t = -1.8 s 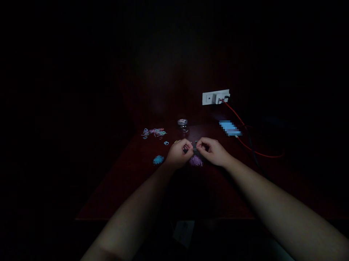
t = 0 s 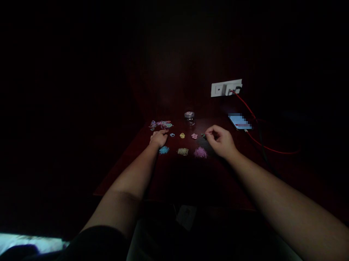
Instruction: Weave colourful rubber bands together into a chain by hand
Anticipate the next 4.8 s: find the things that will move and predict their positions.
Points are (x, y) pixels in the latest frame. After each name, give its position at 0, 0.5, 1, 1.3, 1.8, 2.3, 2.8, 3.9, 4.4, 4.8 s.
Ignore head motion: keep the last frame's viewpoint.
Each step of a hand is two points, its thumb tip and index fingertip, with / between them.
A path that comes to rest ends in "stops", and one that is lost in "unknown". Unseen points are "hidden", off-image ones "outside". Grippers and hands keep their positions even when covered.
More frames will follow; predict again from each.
small purple rubber band: hidden (162, 129) (200, 131) (201, 136) stops
left hand: (167, 136)/(169, 131) (162, 129)/(162, 128) (198, 132)/(194, 128) (199, 137)/(197, 132) stops
right hand: (206, 135)/(207, 137) (215, 128)/(214, 131) (207, 133)/(208, 133) (201, 138)/(202, 138) (204, 137)/(203, 137) stops

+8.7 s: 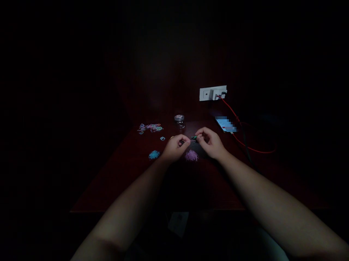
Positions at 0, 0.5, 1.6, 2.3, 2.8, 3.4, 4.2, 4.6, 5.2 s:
small purple rubber band: (191, 141) (189, 150) (190, 149) hidden hidden hidden hidden hidden hidden
left hand: (190, 142)/(190, 143) (189, 151)/(190, 151) (189, 150)/(192, 149) (151, 135)/(152, 133) (156, 134)/(155, 131) (154, 133)/(153, 131) (153, 132)/(154, 129) (153, 133)/(153, 129) (150, 128)/(149, 128)
right hand: (197, 138)/(196, 137) (201, 135)/(200, 135) (200, 136)/(199, 136) (193, 148)/(194, 151) stops

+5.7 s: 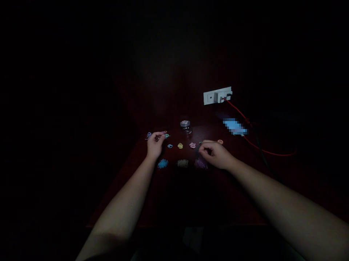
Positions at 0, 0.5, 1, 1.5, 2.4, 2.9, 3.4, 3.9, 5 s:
small bluish rubber band: (165, 135) (196, 145) (198, 148) stops
left hand: (165, 136)/(164, 135) (197, 145)/(192, 144) (197, 149)/(196, 148) (198, 153)/(197, 145) (197, 152)/(197, 151) stops
right hand: (201, 152)/(202, 155) (200, 148)/(199, 144) (200, 149)/(200, 151) (200, 151)/(202, 152) (199, 154)/(198, 148) (199, 152)/(199, 153) (201, 150)/(201, 151) stops

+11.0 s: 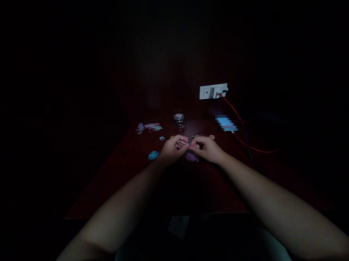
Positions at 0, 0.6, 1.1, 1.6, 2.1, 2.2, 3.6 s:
left hand: (189, 146)/(188, 142) (188, 145)/(188, 142) (189, 145)/(188, 142) (189, 146)/(188, 144) (189, 145)/(187, 144) (188, 145)/(186, 144) (148, 150)/(148, 149)
right hand: (189, 148)/(192, 149) (190, 148)/(190, 142) (189, 148)/(189, 142) (190, 146)/(191, 146) (191, 146)/(194, 147) stops

